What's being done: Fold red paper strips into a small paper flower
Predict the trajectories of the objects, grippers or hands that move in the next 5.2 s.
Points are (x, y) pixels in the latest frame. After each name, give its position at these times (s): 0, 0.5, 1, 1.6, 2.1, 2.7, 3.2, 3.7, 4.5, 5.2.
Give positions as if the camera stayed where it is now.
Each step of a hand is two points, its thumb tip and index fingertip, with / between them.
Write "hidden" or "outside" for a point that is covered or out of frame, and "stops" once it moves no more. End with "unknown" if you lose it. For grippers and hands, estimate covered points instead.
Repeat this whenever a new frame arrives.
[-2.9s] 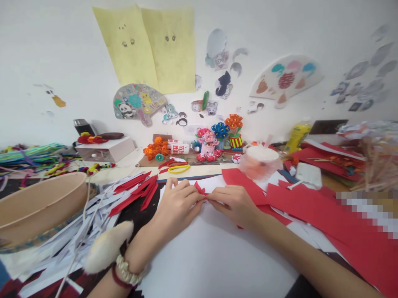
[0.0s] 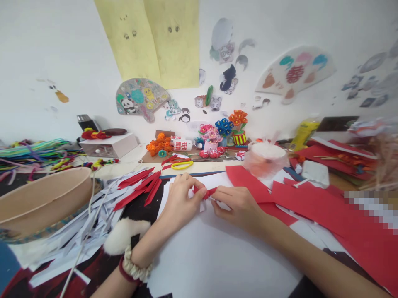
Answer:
left hand: (205, 188)/(204, 195) (202, 186)/(202, 192) (203, 186)/(202, 192) (202, 184)/(202, 190) (194, 188)/(193, 191) (204, 194)/(202, 198) (203, 191)/(204, 196) (203, 188)/(203, 194) (201, 186)/(199, 190) (202, 186)/(201, 192)
right hand: (215, 200)/(214, 205) (215, 201)/(216, 205) (215, 202)/(220, 212) (216, 202)/(221, 212) (210, 200)/(225, 198) (213, 197)/(221, 194) (214, 202)/(216, 211) (215, 204)/(219, 213) (216, 198)/(219, 204) (215, 204)/(218, 212)

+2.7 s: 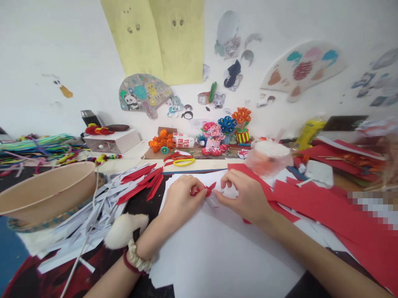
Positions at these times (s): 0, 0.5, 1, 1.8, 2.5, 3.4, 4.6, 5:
small red and white paper flower: (207, 191) (208, 192) (209, 192) (204, 190) (205, 192) (204, 190) (208, 184) (208, 183)
left hand: (205, 190)/(203, 195) (204, 187)/(205, 192) (204, 184)/(204, 190) (202, 183)/(200, 186) (204, 183)/(202, 188) (204, 188)/(203, 186) (211, 198)/(214, 198) (210, 197)/(213, 195)
right hand: (214, 193)/(222, 191) (215, 199)/(216, 207) (216, 200)/(219, 210) (217, 195)/(219, 200) (215, 200)/(219, 208) (211, 210)/(210, 202) (214, 194)/(211, 196) (215, 195)/(212, 197)

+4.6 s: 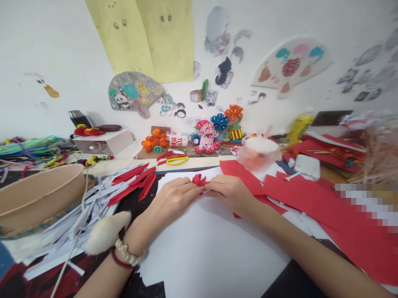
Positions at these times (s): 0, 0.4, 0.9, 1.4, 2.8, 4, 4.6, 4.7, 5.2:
left hand: (202, 196)/(205, 195) (201, 195)/(205, 193) (204, 192)/(205, 189) (204, 192)/(205, 190) (200, 193)/(197, 200) (200, 188)/(198, 194) (198, 188)/(199, 193) (201, 189)/(199, 195) (197, 181)/(196, 191)
right hand: (205, 192)/(203, 193) (206, 192)/(204, 194) (209, 189)/(206, 194) (210, 188)/(206, 192) (208, 193)/(209, 200) (204, 194)/(212, 199) (205, 191)/(214, 200) stops

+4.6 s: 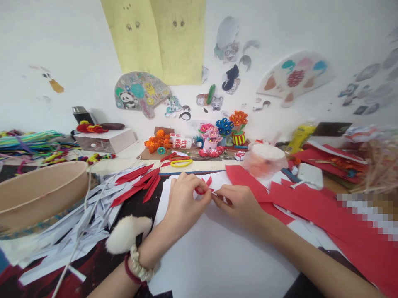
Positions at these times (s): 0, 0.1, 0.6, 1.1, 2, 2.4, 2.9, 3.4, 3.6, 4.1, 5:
small red and white paper flower: (206, 187) (207, 188) (206, 193) (203, 198) (207, 192) (209, 193) (205, 195) (209, 189) (209, 188) (210, 190) (212, 191)
left hand: (206, 192)/(207, 197) (209, 193)/(207, 199) (206, 184)/(204, 195) (203, 184)/(201, 193) (206, 184)/(204, 190) (205, 187)/(205, 190) (203, 188)/(203, 191) (203, 184)/(196, 189) (205, 197)/(201, 204) (204, 196)/(202, 202) (203, 200)/(202, 205)
right hand: (213, 195)/(221, 205) (214, 197)/(220, 208) (214, 199)/(219, 208) (212, 202)/(214, 211) (216, 199)/(222, 208) (215, 201)/(221, 210) (209, 202)/(208, 199) (214, 195)/(217, 200) stops

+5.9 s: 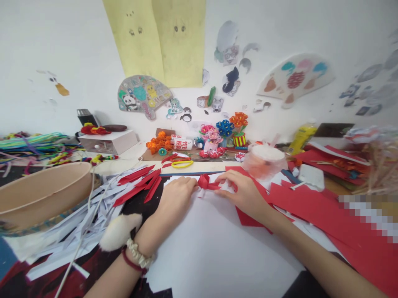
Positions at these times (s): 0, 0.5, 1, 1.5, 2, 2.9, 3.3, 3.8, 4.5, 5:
small red and white paper flower: (205, 183) (208, 181) (206, 181) (207, 181) (206, 183) (206, 184) (206, 187) (210, 187) (213, 185) (214, 185)
left hand: (196, 188)/(194, 192) (211, 194)/(211, 192) (210, 192)/(209, 190) (210, 191)/(210, 189) (212, 193)/(212, 192) (208, 200)/(205, 208) (208, 202)/(206, 207) (201, 199)/(207, 204) (209, 190)/(209, 193) (211, 193)/(213, 195)
right hand: (215, 189)/(217, 185) (213, 192)/(214, 194) (216, 189)/(213, 191) (216, 190)/(213, 192) (218, 192)/(213, 194) (216, 197)/(216, 202) (216, 198)/(214, 203) (219, 197)/(214, 204) (219, 190)/(218, 196) (223, 186)/(223, 192)

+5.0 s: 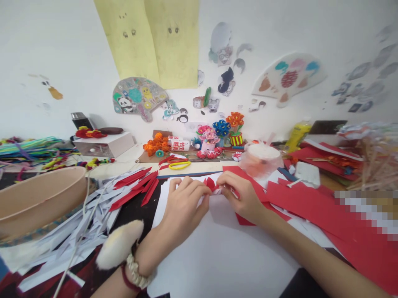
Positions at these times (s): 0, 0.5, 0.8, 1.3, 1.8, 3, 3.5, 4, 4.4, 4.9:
small red and white paper flower: (211, 186) (211, 189) (208, 187) (209, 187) (209, 189) (204, 198) (204, 194) (203, 196) stops
left hand: (208, 194)/(211, 196) (211, 196)/(210, 198) (208, 192)/(206, 198) (207, 191)/(204, 198) (207, 189)/(205, 197) (202, 187)/(201, 197) (201, 192)/(201, 191) (197, 192)/(197, 193) (206, 191)/(202, 193) (202, 191)/(201, 196)
right hand: (220, 187)/(220, 193) (219, 190)/(220, 196) (216, 187)/(221, 191) (216, 193)/(219, 201) (215, 194)/(218, 202) (212, 198)/(215, 207) (212, 195)/(210, 200) (212, 197)/(214, 208) (212, 198)/(211, 205) (211, 197)/(219, 210)

